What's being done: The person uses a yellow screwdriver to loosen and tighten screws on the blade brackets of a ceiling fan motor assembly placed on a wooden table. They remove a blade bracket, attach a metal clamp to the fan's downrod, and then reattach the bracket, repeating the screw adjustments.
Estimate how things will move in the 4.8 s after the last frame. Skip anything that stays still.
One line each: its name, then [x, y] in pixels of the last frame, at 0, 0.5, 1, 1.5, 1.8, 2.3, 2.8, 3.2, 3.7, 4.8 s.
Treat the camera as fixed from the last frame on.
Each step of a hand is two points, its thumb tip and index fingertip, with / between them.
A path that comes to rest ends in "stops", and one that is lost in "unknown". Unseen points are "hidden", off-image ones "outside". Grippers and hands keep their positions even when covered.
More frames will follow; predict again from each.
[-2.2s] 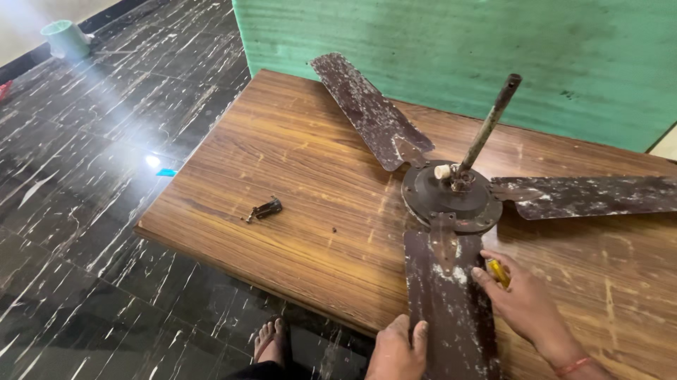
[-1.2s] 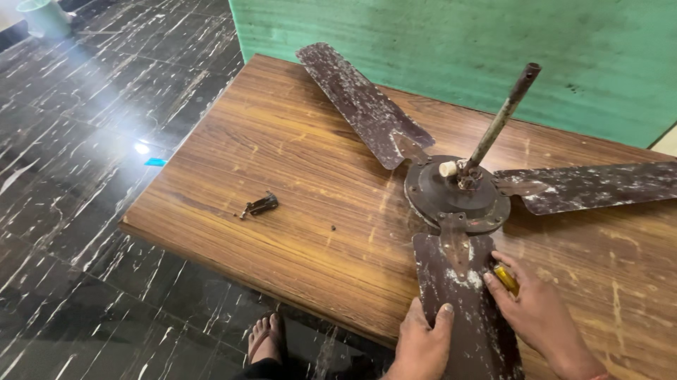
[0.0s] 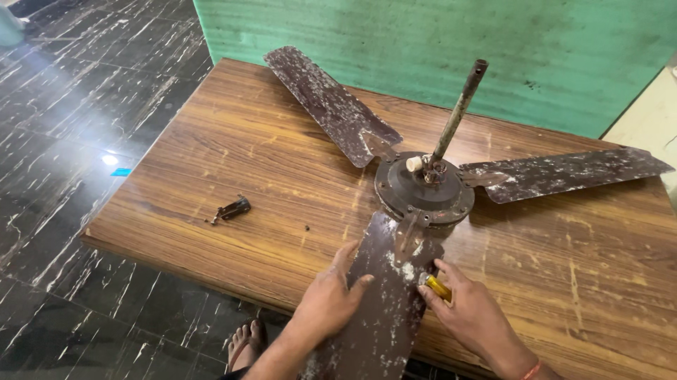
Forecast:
yellow screwdriver: [439, 288] [481, 241] [468, 222] [472, 221] [465, 225] [470, 228] [471, 228] [479, 223] [455, 205] [432, 209]
left hand: [368, 279]/[348, 241] [365, 280]/[356, 239] [378, 287]/[360, 242] [394, 290]/[364, 239] [393, 297]/[358, 244] [392, 299]/[360, 237] stops
right hand: [424, 292]/[440, 266] [462, 236]/[470, 240] [450, 214]/[470, 200] [447, 217]/[476, 202] [440, 226]/[470, 205] [439, 231]/[468, 207] [440, 232]/[468, 208] [453, 220]/[479, 219] [442, 211]/[439, 204] [436, 215]/[438, 188]

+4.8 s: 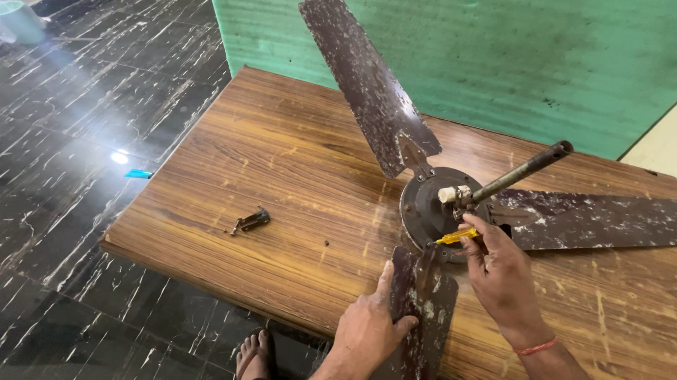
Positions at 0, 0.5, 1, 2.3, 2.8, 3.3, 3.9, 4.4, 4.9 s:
yellow screwdriver: [457, 236] [453, 238] [445, 244] [449, 249] stops
right hand: [461, 243]/[464, 215] [456, 245]/[462, 220] [453, 243]/[455, 240] [452, 246]/[461, 249] [451, 248]/[469, 241] [449, 248]/[460, 248] [449, 249]/[463, 235] [452, 247]/[463, 246] [450, 248]/[465, 253]

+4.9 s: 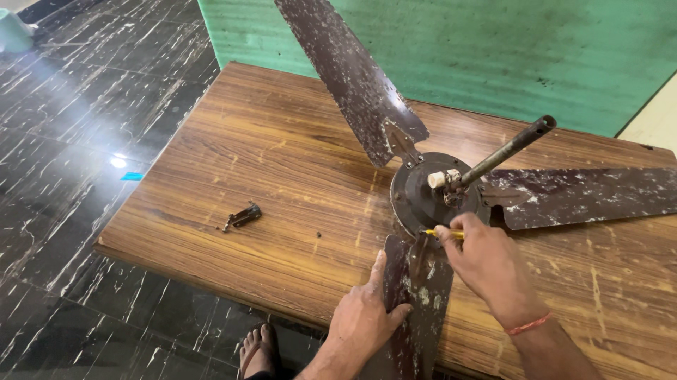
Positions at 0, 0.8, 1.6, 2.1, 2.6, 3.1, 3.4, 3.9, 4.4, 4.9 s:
yellow screwdriver: [444, 233] [442, 232] [463, 226] [470, 228] [476, 219] [457, 227] [441, 241] [404, 267] [458, 233] [453, 238]
small dark screw: [318, 234] [318, 234] [318, 234] [318, 234] [318, 234] [315, 235] [318, 238] [387, 262] hidden hidden
left hand: [407, 313]/[374, 250] [407, 312]/[372, 249] [409, 309]/[372, 246] [409, 309]/[375, 240] [391, 293]/[362, 247] [317, 240]/[311, 231] [331, 236]/[324, 239] [390, 262]/[393, 268] [390, 331]/[358, 286] [388, 327]/[357, 274]
right hand: [442, 231]/[457, 234] [441, 230]/[457, 236] [461, 222]/[466, 222] [464, 226]/[471, 225] [465, 224]/[471, 236] [446, 227]/[454, 238] [421, 245]/[430, 254] [397, 272]/[390, 255] [443, 236]/[443, 229] [442, 241]/[442, 232]

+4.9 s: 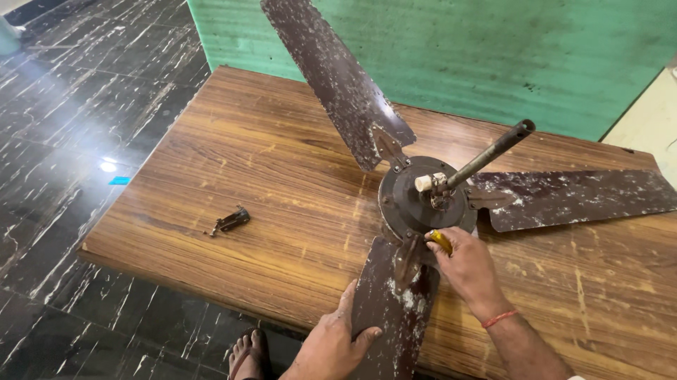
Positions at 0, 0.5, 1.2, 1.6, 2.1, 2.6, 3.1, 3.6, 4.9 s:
yellow screwdriver: [441, 242] [435, 243] [441, 241] [465, 215] [451, 220] [446, 222] [445, 225] [446, 233] [451, 240]
left hand: [377, 332]/[347, 279] [375, 328]/[346, 275] [376, 328]/[347, 277] [378, 322]/[345, 277] [381, 310]/[348, 268] stops
right hand: [430, 244]/[431, 235] [432, 247]/[430, 235] [425, 249]/[435, 236] [458, 217]/[449, 215] [448, 228]/[449, 199] [448, 228]/[445, 197] [447, 233]/[439, 202] [440, 231]/[451, 230] [446, 239]/[462, 231]

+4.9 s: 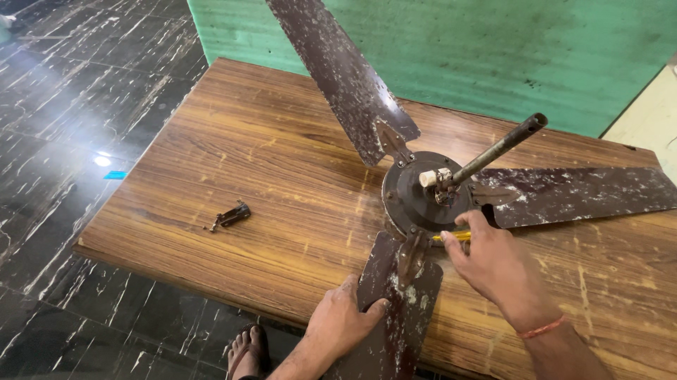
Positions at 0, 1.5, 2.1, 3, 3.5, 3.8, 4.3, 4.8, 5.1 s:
brown three-blade ceiling fan: [431, 198] [426, 196] [427, 196] [414, 197] [414, 194] [418, 194] stops
yellow screwdriver: [454, 236] [530, 247] [541, 225] [579, 277] [578, 280] [580, 302] [567, 334] [539, 357] [504, 374]
left hand: [383, 303]/[354, 281] [335, 374]/[333, 354] [285, 333]/[287, 335] [238, 218]/[224, 215] [343, 312]/[350, 324] [309, 287]/[316, 299] [293, 276]/[300, 282] [354, 304]/[361, 308] [402, 332]/[399, 332]
right hand: [449, 235]/[465, 228] [535, 224]/[528, 227] [529, 226]/[522, 240] [572, 281]/[580, 270] [565, 285]/[579, 271] [564, 304]/[575, 283] [554, 336]/[568, 312] [524, 360]/[545, 333] outside/[519, 358]

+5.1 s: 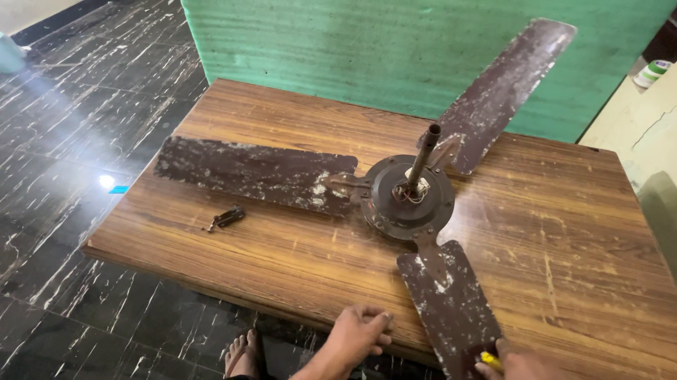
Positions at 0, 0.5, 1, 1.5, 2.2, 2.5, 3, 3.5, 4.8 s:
yellow screwdriver: [491, 361] [468, 340] [440, 315] [406, 284] [435, 208] [440, 210] [432, 218] [388, 231] [445, 209]
left hand: [389, 314]/[387, 317] [401, 316]/[382, 302] [395, 318]/[350, 264] [389, 312]/[354, 254] [388, 308]/[360, 252] [388, 305]/[362, 251] [390, 297]/[366, 256] [385, 293]/[366, 258] [385, 282]/[372, 248]
right hand: [486, 370]/[504, 346] [451, 374]/[465, 355] [413, 373]/[422, 361] [402, 294]/[409, 292] [436, 205]/[440, 204] [438, 206]/[445, 204] [430, 222]/[435, 202] [391, 245]/[386, 222] [446, 210]/[451, 195]

